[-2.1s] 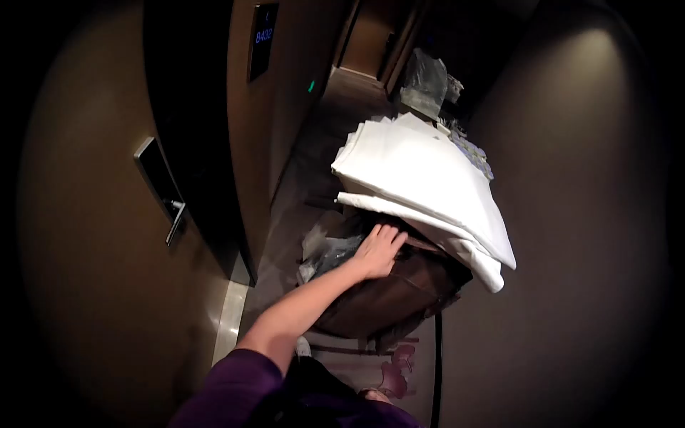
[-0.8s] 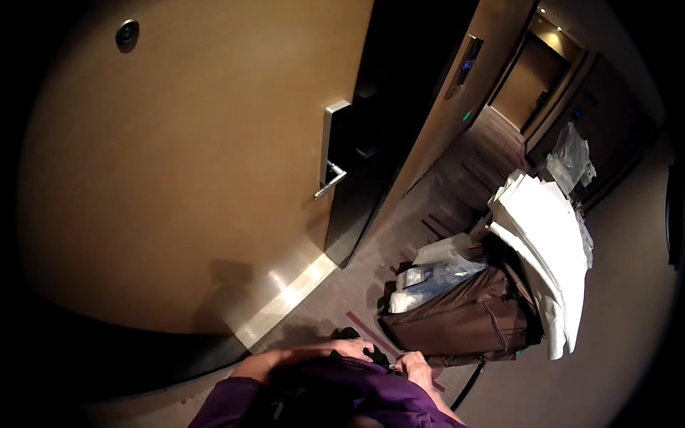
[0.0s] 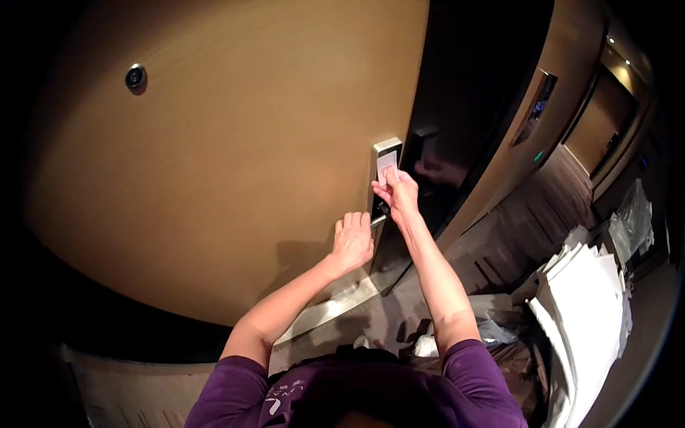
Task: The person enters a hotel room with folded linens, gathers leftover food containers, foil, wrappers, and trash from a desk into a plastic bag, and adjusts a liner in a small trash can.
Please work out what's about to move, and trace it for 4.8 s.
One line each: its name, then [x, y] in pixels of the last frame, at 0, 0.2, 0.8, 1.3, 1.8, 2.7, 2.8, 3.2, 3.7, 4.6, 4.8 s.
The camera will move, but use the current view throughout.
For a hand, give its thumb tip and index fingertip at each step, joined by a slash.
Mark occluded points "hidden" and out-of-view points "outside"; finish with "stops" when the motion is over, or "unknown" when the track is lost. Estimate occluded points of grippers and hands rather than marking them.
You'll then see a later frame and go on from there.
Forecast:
wooden hotel room door: [241, 160] [241, 160] [258, 155] [228, 161] [183, 180] [130, 214] [127, 219] [146, 204] [160, 212] [185, 225] [185, 225]
white key card: [387, 167] [386, 169] [373, 188] [368, 181] [396, 203] [362, 155] [358, 151] [384, 111] [430, 64] stops
left hand: [372, 233]/[368, 216] [385, 232]/[376, 226] [390, 229]/[385, 224] [351, 176]/[346, 178] [278, 148]/[275, 153] [206, 169]/[204, 174] [204, 171]/[201, 176] [207, 174]/[206, 176] [223, 166]/[221, 168] [281, 179]/[278, 181] [330, 215]/[329, 213]
right hand: [389, 167]/[385, 171] [391, 167]/[385, 172] [381, 183]/[384, 185] [372, 175]/[373, 176] [392, 204]/[396, 199] [361, 148]/[362, 151] [359, 144]/[359, 146] [385, 102]/[386, 105] [426, 58]/[427, 55] [414, 191]/[417, 182] [428, 285]/[438, 281]

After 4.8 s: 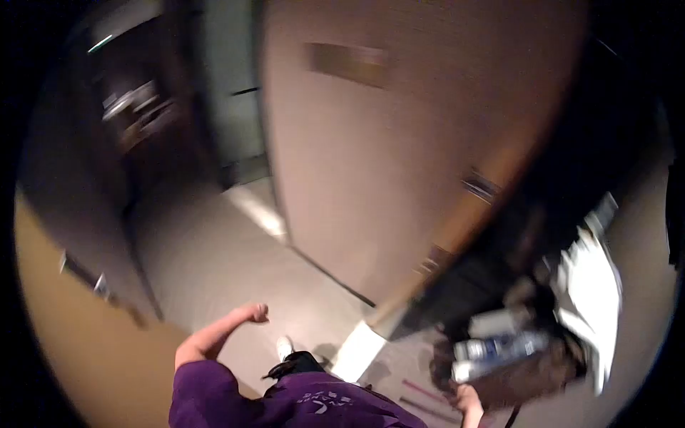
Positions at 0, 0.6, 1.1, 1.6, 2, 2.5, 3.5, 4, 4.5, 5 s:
folded white linens: [594, 294] [594, 294] [556, 299] [557, 296] [533, 287] [489, 374] [315, 342] [243, 271] [180, 236] [157, 207]
left hand: [266, 323]/[264, 317] [546, 372]/[545, 373] [597, 325]/[589, 336] [609, 316]/[601, 310] unknown
right hand: [442, 395]/[451, 380] [539, 409]/[543, 400] [605, 356]/[615, 343] [608, 369]/[609, 361] [601, 365]/[594, 356] [554, 400]/[538, 396] [345, 309]/[336, 312] [262, 194]/[254, 202] [210, 195]/[221, 200] [174, 170]/[178, 171]

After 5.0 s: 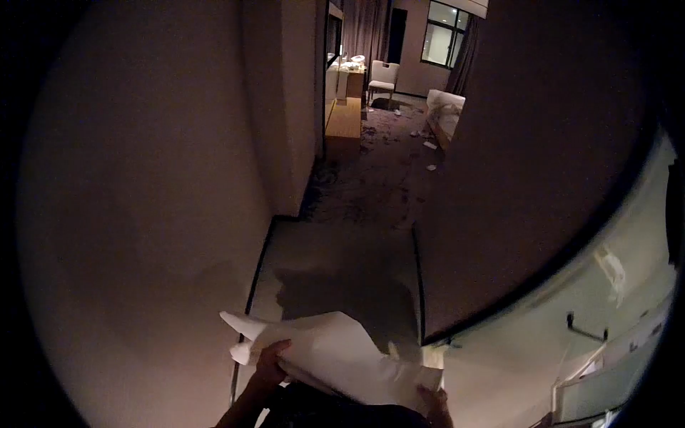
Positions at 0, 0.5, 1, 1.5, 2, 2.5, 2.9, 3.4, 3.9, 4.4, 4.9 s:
folded white linens: [337, 358] [358, 238] [375, 174] [379, 138] [380, 118] [344, 122] [338, 113] stops
left hand: [299, 366]/[288, 345] [353, 218]/[353, 206] [354, 137]/[356, 141] [357, 113]/[359, 117] [357, 111]/[358, 113] [336, 103]/[339, 102] [356, 98]/[357, 98] [365, 85]/[365, 86] [364, 82]/[365, 83] [356, 75]/[356, 76] [353, 75]/[354, 77]
right hand: [420, 389]/[423, 385] [420, 279]/[418, 283] [425, 172]/[424, 175] [419, 123]/[418, 125] [400, 92]/[399, 94] [371, 92]/[369, 93] [382, 92]/[381, 93] [387, 83]/[385, 84] [381, 75]/[380, 75] [371, 72]/[370, 73] [364, 73]/[363, 74]

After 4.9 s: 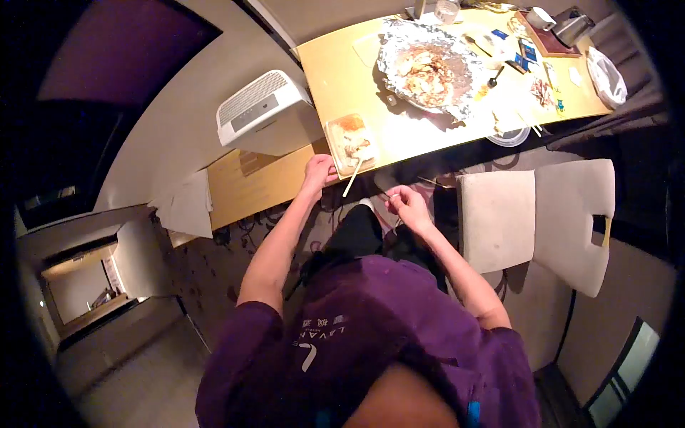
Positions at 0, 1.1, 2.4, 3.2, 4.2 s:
clear rectangular food container: [352, 143] [353, 131] [439, 64] stops
wooden chopsticks: [353, 177] [396, 156] [523, 114] [544, 99] [498, 47]
left hand: [330, 155]/[332, 160] [336, 140]/[330, 140] [507, 109]/[510, 110] [498, 65]/[495, 63] [401, 65]/[396, 65]
right hand: [392, 196]/[388, 195] [394, 169]/[394, 169] [533, 122]/[535, 116] [543, 105]/[543, 105] [498, 55]/[493, 59]

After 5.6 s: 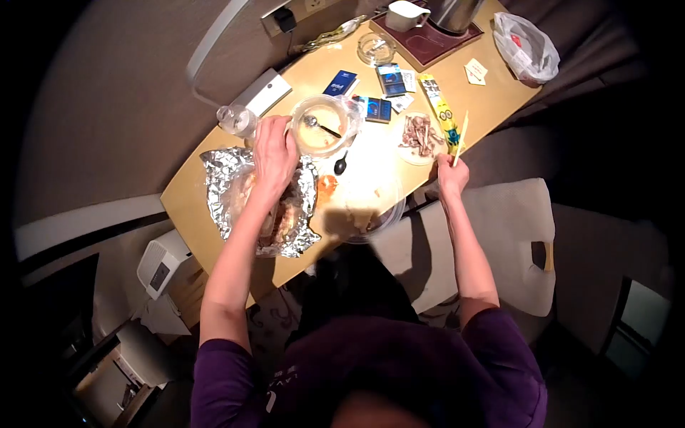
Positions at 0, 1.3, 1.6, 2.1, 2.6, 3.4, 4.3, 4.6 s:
clear rectangular food container: [255, 203] [255, 203] [253, 205] [245, 204] [226, 216] [267, 210] stops
wooden chopsticks: [461, 139] [477, 168] [434, 174] [341, 197] [262, 229] [356, 177] [330, 155] [325, 100]
small round clear plastic lid: [420, 138] [436, 167] [383, 180] [312, 206] [278, 199] [317, 157] [321, 123] [318, 124]
left hand: [288, 133]/[290, 121] [239, 240]/[236, 237] [235, 225]/[242, 232] [222, 223]/[222, 215] [205, 246]/[204, 234] [239, 232]/[234, 217] [296, 131]/[287, 127] [296, 131]/[286, 126]
right hand: [443, 155]/[444, 161] [451, 183]/[450, 184] [407, 196]/[410, 201] [326, 217]/[326, 215] [289, 228]/[287, 225] [340, 193]/[341, 181] [356, 145]/[336, 130] [346, 115]/[344, 93]

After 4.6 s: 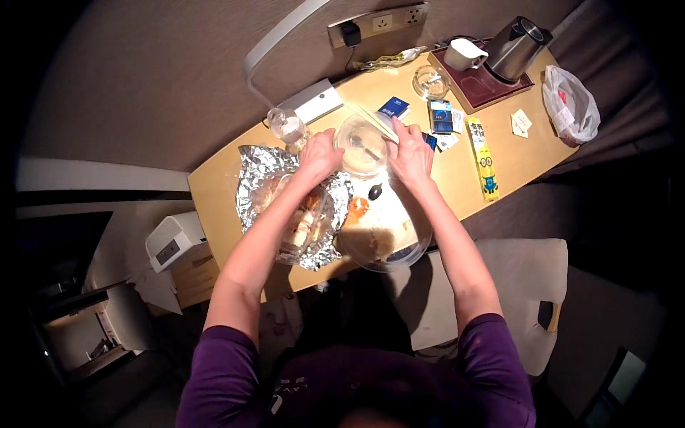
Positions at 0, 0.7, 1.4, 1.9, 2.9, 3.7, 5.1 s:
foil-lined tray of leftovers: [293, 209] [293, 209] [293, 209] [293, 209] [291, 205] [272, 230] [258, 247]
wooden chopsticks: [377, 123] [367, 124] [415, 128] [429, 116] [392, 275] [384, 282] [311, 256]
left hand: [341, 147]/[332, 140] [339, 147]/[332, 145] [328, 133]/[318, 126] [329, 136]/[323, 135] [266, 250]/[279, 249] [240, 262]/[240, 264] [264, 294]/[250, 276]
right hand: [394, 143]/[396, 121] [388, 143]/[387, 122] [407, 137]/[413, 144] [403, 142]/[406, 142] [380, 282]/[378, 279] [365, 293]/[366, 287] [297, 277]/[299, 268]

